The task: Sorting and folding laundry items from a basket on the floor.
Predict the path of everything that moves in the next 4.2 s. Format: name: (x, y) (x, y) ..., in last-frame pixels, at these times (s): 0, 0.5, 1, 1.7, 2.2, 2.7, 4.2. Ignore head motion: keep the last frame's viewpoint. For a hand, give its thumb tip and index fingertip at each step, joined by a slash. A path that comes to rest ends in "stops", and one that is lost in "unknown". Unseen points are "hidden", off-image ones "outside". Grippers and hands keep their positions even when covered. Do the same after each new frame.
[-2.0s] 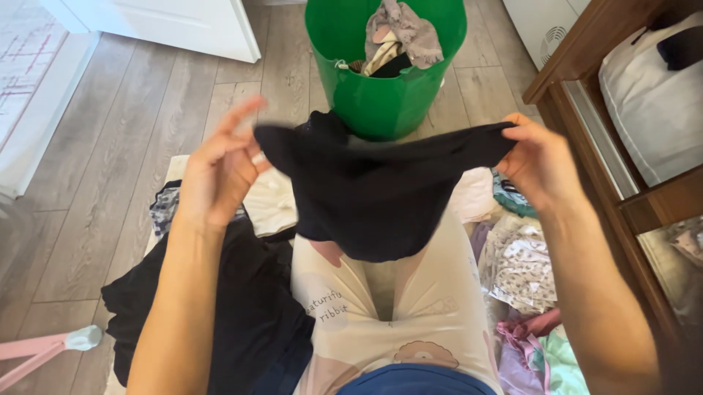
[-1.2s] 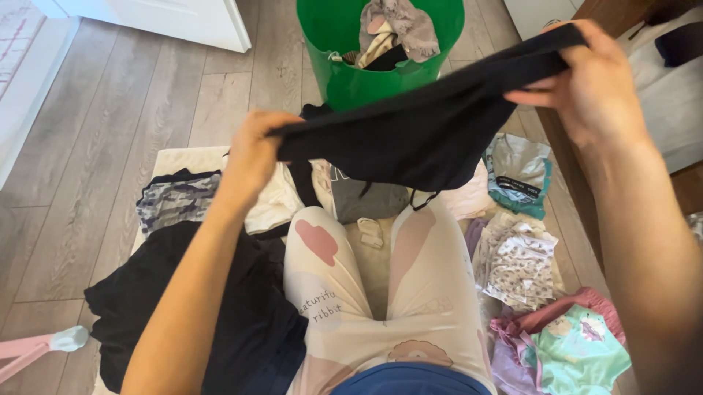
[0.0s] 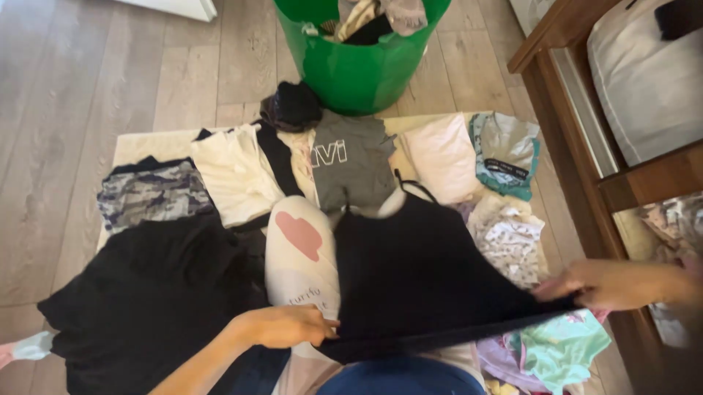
black camisole top: (415, 280) (415, 241) (424, 179) (417, 142) (382, 223) (298, 111) (287, 96)
navy blue underwear: hidden hidden hidden hidden hidden (351, 36) (350, 64)
green plastic laundry basket: (358, 53) (358, 53) (358, 53) (358, 53) (358, 53) (358, 53) (357, 11)
left hand: (313, 339)/(324, 333) (359, 264)/(361, 264) (336, 160)/(333, 134) (377, 95)/(379, 107) (357, 160)/(346, 162) (270, 58)/(259, 69) (360, 116)/(366, 83)
right hand: (566, 304)/(534, 294) (474, 254)/(471, 252) (534, 113)/(535, 105) (440, 112)/(462, 95) (387, 151)/(367, 138) (318, 96)/(316, 83) (379, 40)/(376, 30)

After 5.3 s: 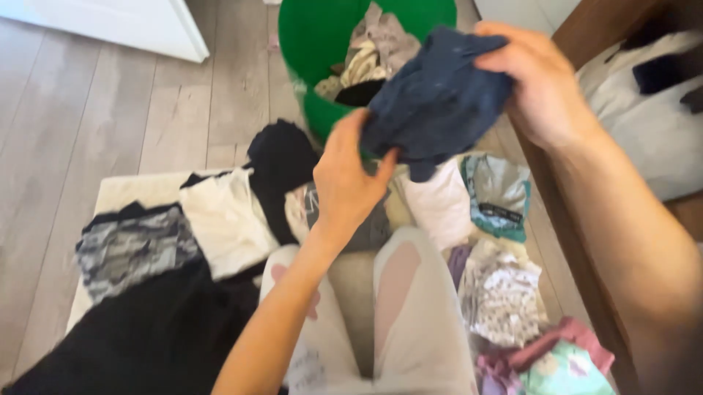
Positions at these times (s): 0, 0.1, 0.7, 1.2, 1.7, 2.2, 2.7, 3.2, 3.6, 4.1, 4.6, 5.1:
navy blue underwear: (439, 99) (471, 129) (445, 303) (415, 234) (471, 342) (491, 272) (506, 289) (535, 134) (505, 198) stops
green plastic laundry basket: (362, 66) (362, 66) (362, 66) (362, 66) (362, 66) (362, 66) (362, 66) (362, 66) (362, 66) (372, 116) (384, 102) (372, 92)
black sock: (360, 93) (360, 93) (360, 93) (360, 93) (360, 93) (360, 93) (360, 93) (360, 93) (360, 93) (361, 126) (346, 93) (346, 93)
left hand: (382, 154)/(364, 121) (389, 173)/(383, 146) (376, 315)/(325, 317) (338, 382)/(319, 368) outside (473, 307)/(466, 292) (565, 273)/(561, 233) (491, 186)/(501, 163) (405, 122)/(391, 108) (380, 218)/(387, 195) (377, 222)/(380, 193) (373, 196)/(379, 165)
right hand: (490, 62)/(475, 48) (528, 92)/(520, 92) (589, 260)/(557, 270) (586, 302)/(545, 290) (641, 296)/(621, 288) (565, 238)/(561, 240) (580, 275)/(575, 193) (555, 170)/(567, 127) (506, 219)/(494, 207) (403, 141)/(385, 137) (354, 87)/(338, 66) (375, 142)/(365, 121)

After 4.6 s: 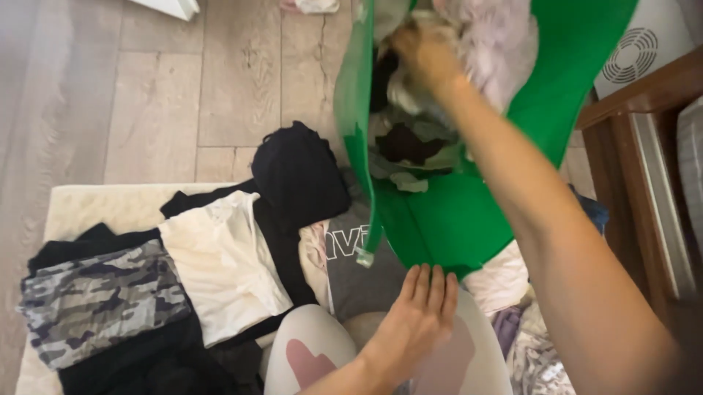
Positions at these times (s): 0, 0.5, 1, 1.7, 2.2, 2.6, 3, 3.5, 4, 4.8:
maroon underwear: (408, 144) (408, 144) (399, 136) outside outside outside outside outside outside outside
green plastic laundry basket: (467, 132) (456, 121) (448, 100) outside stops
left hand: (438, 313)/(446, 272) (440, 282)/(454, 238) (439, 251)/(452, 215) outside unknown
right hand: (402, 76)/(386, 46) (416, 149)/(407, 119) (418, 118)/(414, 112) outside outside outside outside (604, 391)/outside outside outside

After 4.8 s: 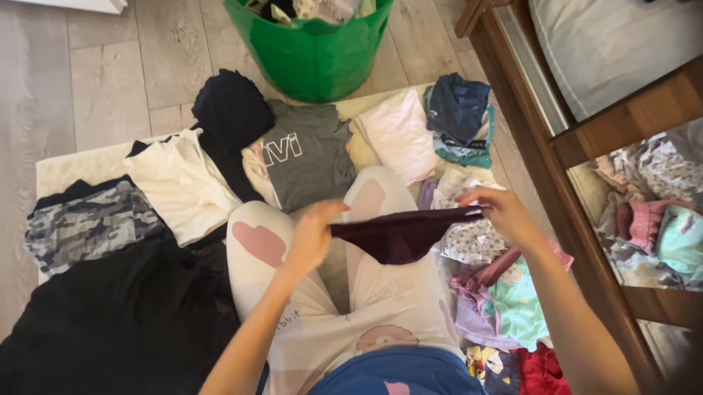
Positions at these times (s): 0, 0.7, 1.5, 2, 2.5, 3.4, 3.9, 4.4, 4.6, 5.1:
black camisole top: (232, 109) (232, 109) (232, 109) (225, 75) (235, 109) stops
maroon underwear: (400, 234) (385, 255) (303, 126) (268, 88) hidden hidden hidden hidden hidden hidden
green plastic laundry basket: (311, 44) (311, 44) (311, 44) (311, 44) (311, 44) (292, 2) (300, 11) (305, 11) (304, 7) outside
gray-blue underwear: hidden hidden hidden hidden hidden hidden outside outside (254, 27) outside
left hand: (324, 228)/(344, 211) (383, 263)/(361, 249) (269, 123)/(252, 107) (197, 48)/(195, 47) (260, 119)/(250, 99) (308, 132)/(319, 106) (318, 124)/(328, 101) (315, 126)/(325, 102) (313, 119)/(322, 98) (304, 90)/(310, 68)
right hand: (485, 217)/(464, 208) (399, 252)/(416, 247) (316, 117)/(306, 119) (274, 82)/(273, 84) (290, 106)/(287, 104) (347, 120)/(338, 125) (339, 82)/(314, 65) (324, 27)/(325, 19) (330, 86)/(327, 66) (324, 22)/(316, 16)

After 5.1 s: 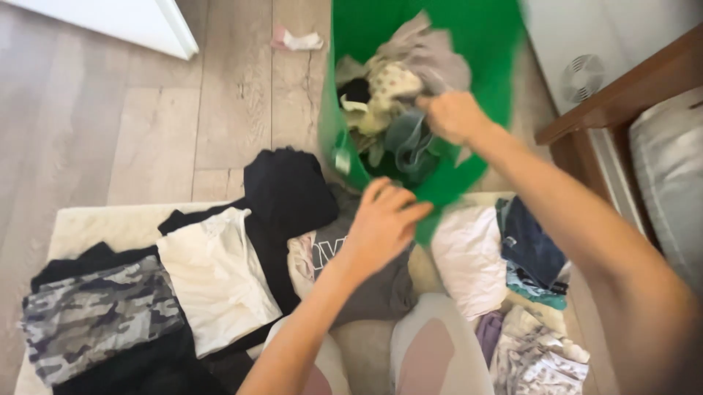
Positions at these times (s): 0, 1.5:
green plastic laundry basket: (420, 104) outside
left hand: (413, 229)/(431, 209) outside
right hand: (433, 119)/(423, 109) outside

